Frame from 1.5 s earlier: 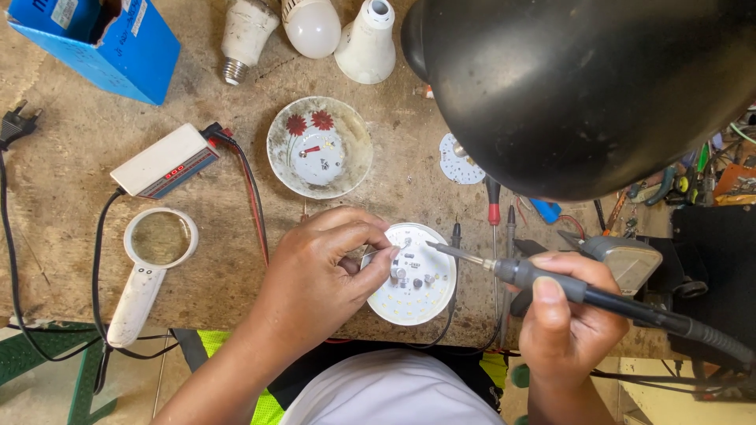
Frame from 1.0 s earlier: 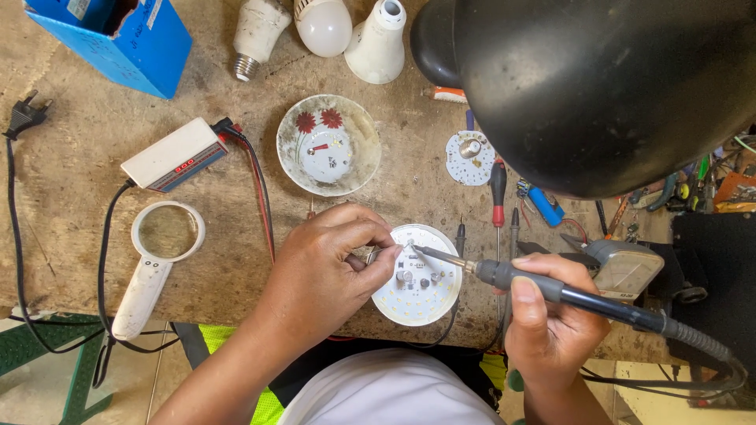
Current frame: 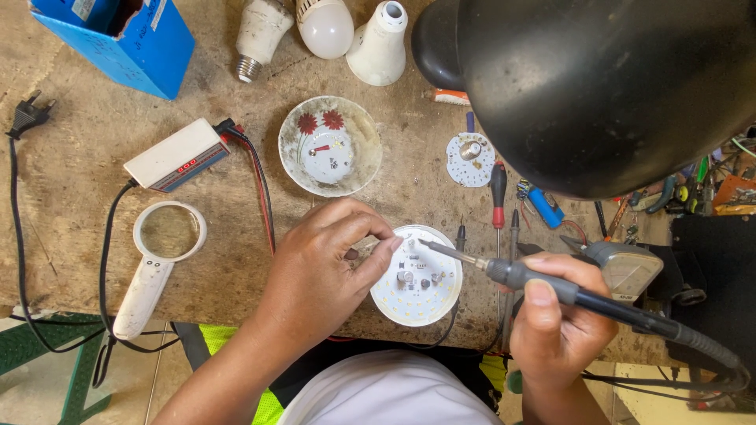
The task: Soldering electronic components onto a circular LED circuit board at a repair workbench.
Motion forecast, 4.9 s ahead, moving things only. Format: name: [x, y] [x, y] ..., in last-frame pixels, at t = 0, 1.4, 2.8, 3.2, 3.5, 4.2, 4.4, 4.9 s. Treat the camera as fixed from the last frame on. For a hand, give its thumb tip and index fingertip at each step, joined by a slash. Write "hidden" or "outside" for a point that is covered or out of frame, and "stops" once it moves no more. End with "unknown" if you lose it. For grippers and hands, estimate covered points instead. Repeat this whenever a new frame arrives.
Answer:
grey and black soldering iron: [546, 284] [529, 296] [528, 295] [528, 295] [529, 291] [526, 296] stops
thin solder wire: [403, 238] [397, 235] [373, 228] [393, 237] [395, 237] [398, 236] [398, 235] [390, 229]
left hand: [396, 239]/[387, 242] [386, 237]/[377, 241] [389, 233]/[374, 223] [384, 244]/[380, 243] [385, 242]/[379, 243] [390, 242]/[383, 243] [392, 241]/[385, 241] [382, 236]/[378, 238]
right hand: [537, 285]/[538, 264] [497, 295]/[506, 275] [499, 296]/[505, 273] [502, 294]/[507, 274] [504, 290]/[507, 270] [499, 294]/[505, 274] stops

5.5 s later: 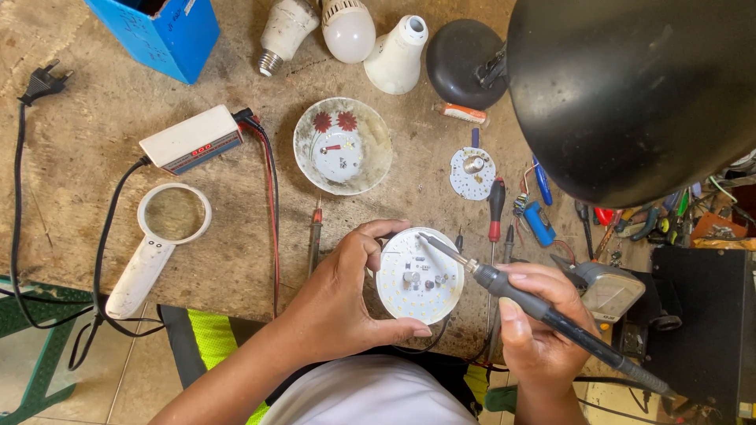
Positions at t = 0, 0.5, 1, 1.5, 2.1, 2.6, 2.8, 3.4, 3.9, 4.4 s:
grey and black soldering iron: [532, 305] [534, 296] [536, 292] [541, 286] [559, 271] [580, 261] [571, 278] [545, 257] [543, 267] [542, 278]
thin solder wire: [387, 251] [389, 252] [386, 250] [387, 249] [389, 249] [351, 236] [380, 239] [417, 238] [416, 235] [407, 230]
left hand: [424, 335]/[374, 270] [423, 334]/[372, 270] [421, 333]/[368, 271] [419, 332]/[369, 271] [421, 334]/[370, 271] [330, 243]/[342, 266] [359, 245]/[360, 253] [409, 241]/[405, 239] [408, 238]/[405, 236] [399, 233]/[390, 235]
right hand: [506, 300]/[513, 281] [506, 292]/[511, 275] [505, 287]/[510, 270] [515, 286]/[518, 266] [550, 279]/[546, 255] [549, 252]/[563, 233] [555, 282]/[552, 262] [524, 258]/[520, 242] [519, 270]/[518, 251] [514, 279]/[516, 258]

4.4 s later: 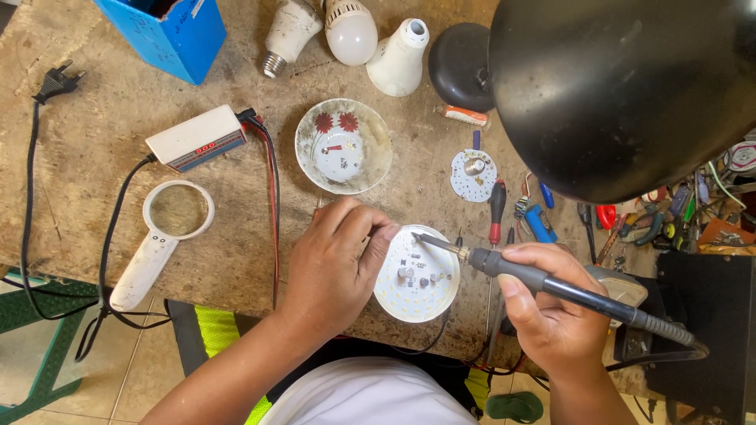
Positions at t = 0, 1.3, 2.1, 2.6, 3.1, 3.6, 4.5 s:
grey and black soldering iron: [534, 277] [601, 273] [554, 253] [538, 247] [537, 245] [539, 243] [604, 283]
thin solder wire: [399, 228] [356, 248] [412, 235] [413, 234] [413, 230] [410, 230] [335, 264]
left hand: [391, 231]/[383, 232] [346, 224]/[346, 228] [400, 243]/[400, 233] [403, 237]/[407, 231] [402, 237]/[401, 229] [399, 234]/[398, 231] [316, 248]/[326, 261]
right hand: [506, 278]/[509, 258] [601, 283]/[598, 267] [536, 253]/[520, 241] [521, 245]/[506, 236] [523, 243]/[507, 235] [532, 241]/[514, 237] [577, 271]/[577, 259]

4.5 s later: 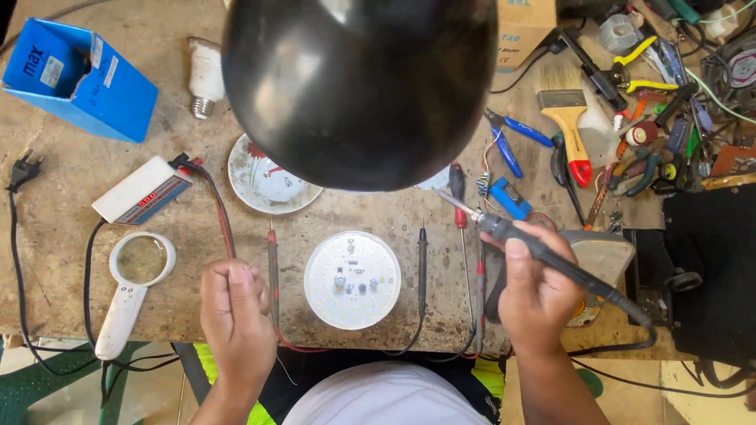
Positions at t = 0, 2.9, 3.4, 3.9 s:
grey and black soldering iron: [541, 251] outside outside [742, 399]
right hand: [510, 245]/[512, 231] [736, 371]/[736, 374] [753, 371]/[750, 371] [707, 381]/[712, 360]

